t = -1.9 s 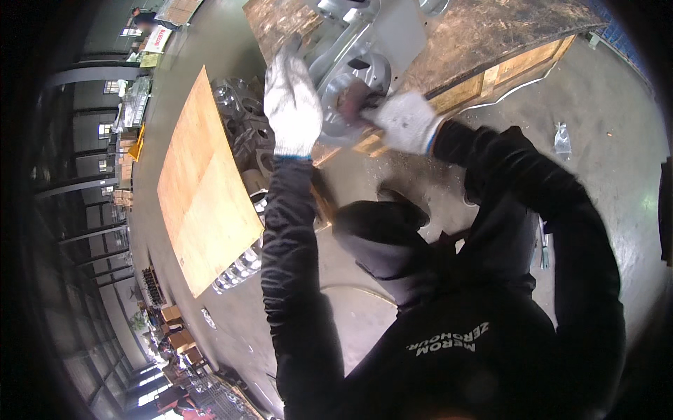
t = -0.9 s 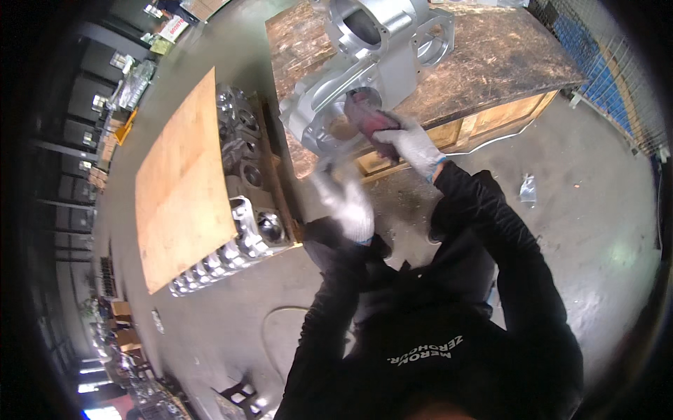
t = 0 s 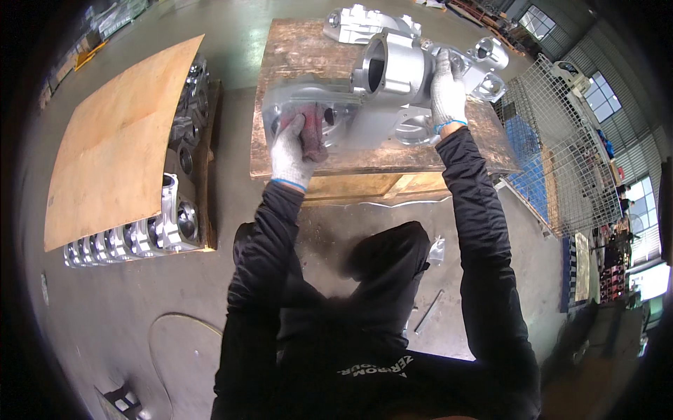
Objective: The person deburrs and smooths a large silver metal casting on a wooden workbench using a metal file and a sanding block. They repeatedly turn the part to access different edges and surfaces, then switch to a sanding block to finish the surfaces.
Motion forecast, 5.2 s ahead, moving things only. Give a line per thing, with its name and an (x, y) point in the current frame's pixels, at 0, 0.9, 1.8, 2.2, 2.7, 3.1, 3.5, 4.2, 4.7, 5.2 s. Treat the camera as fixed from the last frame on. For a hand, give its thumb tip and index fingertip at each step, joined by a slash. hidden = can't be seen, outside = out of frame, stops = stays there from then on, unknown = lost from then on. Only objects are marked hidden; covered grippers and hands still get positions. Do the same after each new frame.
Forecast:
large silver metal casting: (373, 105) (364, 105) (370, 109) (371, 113) (371, 113) (394, 119) (378, 110) (362, 110) (364, 114) (366, 119)
maroon sanding pad: (307, 130) (326, 123) (305, 127) (300, 143) (384, 168) (410, 134) (398, 134) (403, 127) (395, 135) (403, 138)
left hand: (299, 114)/(305, 106) (323, 122)/(323, 115) (311, 120)/(314, 115) (296, 144)/(299, 141) (369, 175)/(372, 169) (446, 84)/(458, 65) (436, 67)/(423, 49) (428, 56)/(423, 45) (437, 63)/(424, 51) (432, 65)/(427, 49)
right hand: (445, 51)/(437, 54) (439, 54)/(440, 52) (416, 54)/(423, 54) (405, 98)/(431, 92) (384, 181)/(403, 171) (408, 150)/(409, 143) (399, 130)/(393, 124) (408, 127)/(405, 123) (391, 145)/(388, 138) (401, 137)/(397, 131)

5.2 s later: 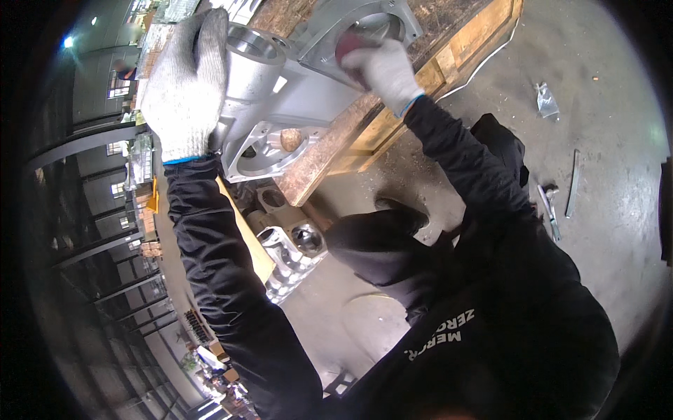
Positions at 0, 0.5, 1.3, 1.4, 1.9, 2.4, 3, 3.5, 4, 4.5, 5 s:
large silver metal casting: (297, 92) (285, 92) (286, 93) (279, 111) (283, 120) (291, 106) (294, 117) (289, 99) (279, 102) (271, 108) (279, 104)
maroon sanding pad: (355, 55) (386, 52) (360, 79) (360, 96) (394, 83) (389, 83) (381, 89) (374, 94) (363, 79) (392, 141) (422, 60)
left hand: (212, 31)/(200, 19) (379, 96)/(365, 85) (336, 76)/(340, 58) (334, 92)/(338, 77) (402, 93)/(398, 76) (371, 76)/(373, 66) (386, 101)/(382, 93) (347, 84)/(351, 73) (372, 106)/(370, 97) (392, 156)/(395, 144) (155, 138)/(166, 127)
right hand: (350, 58)/(343, 54) (390, 52)/(385, 41) (383, 3)/outside (377, 22)/(376, 12) (332, 40)/(316, 21) (357, 21)/(330, 13) (333, 27)/(337, 7) (322, 37)/(328, 17) (330, 27)/outside (402, 162)/(401, 144) (430, 83)/(429, 54)

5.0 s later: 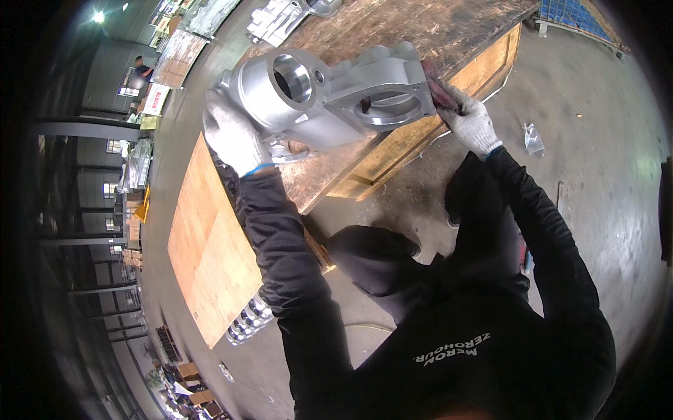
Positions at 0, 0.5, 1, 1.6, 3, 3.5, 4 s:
maroon sanding pad: (440, 90) (394, 142) (390, 148) (396, 140) (414, 120) (283, 107) (278, 99)
left hand: (214, 93)/(219, 94) (201, 90)/(208, 89) (214, 75)/(214, 79) (213, 74)/(216, 78) (225, 68)/(221, 77) (234, 64)/(225, 75) (231, 65)/(223, 75)
right hand: (444, 109)/(445, 86) (403, 174)/(393, 151) (418, 165)/(396, 156) (412, 161)/(392, 149) (421, 139)/(410, 108) (294, 125)/(288, 110) (306, 113)/(291, 104)

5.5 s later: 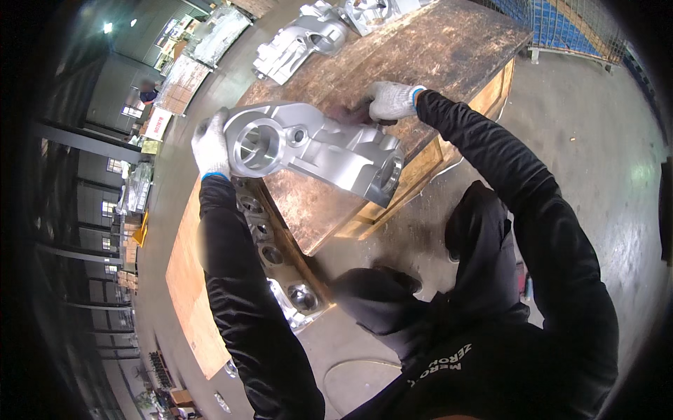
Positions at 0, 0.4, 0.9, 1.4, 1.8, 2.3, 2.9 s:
large silver metal casting: (310, 152) (301, 177) (298, 173) (292, 174) stops
maroon sanding pad: (352, 111) (355, 155) (357, 146) (379, 173) (369, 153) (404, 182) (397, 201)
left hand: (223, 108)/(224, 114) (209, 123)/(211, 122) (216, 108)/(206, 111) (215, 109)/(211, 119) stops
right hand: (378, 113)/(362, 112) (378, 178)/(360, 159) (380, 158)/(360, 144) (386, 190)/(378, 181) (386, 176)/(374, 160) (420, 194)/(401, 174) (404, 212)/(390, 192)

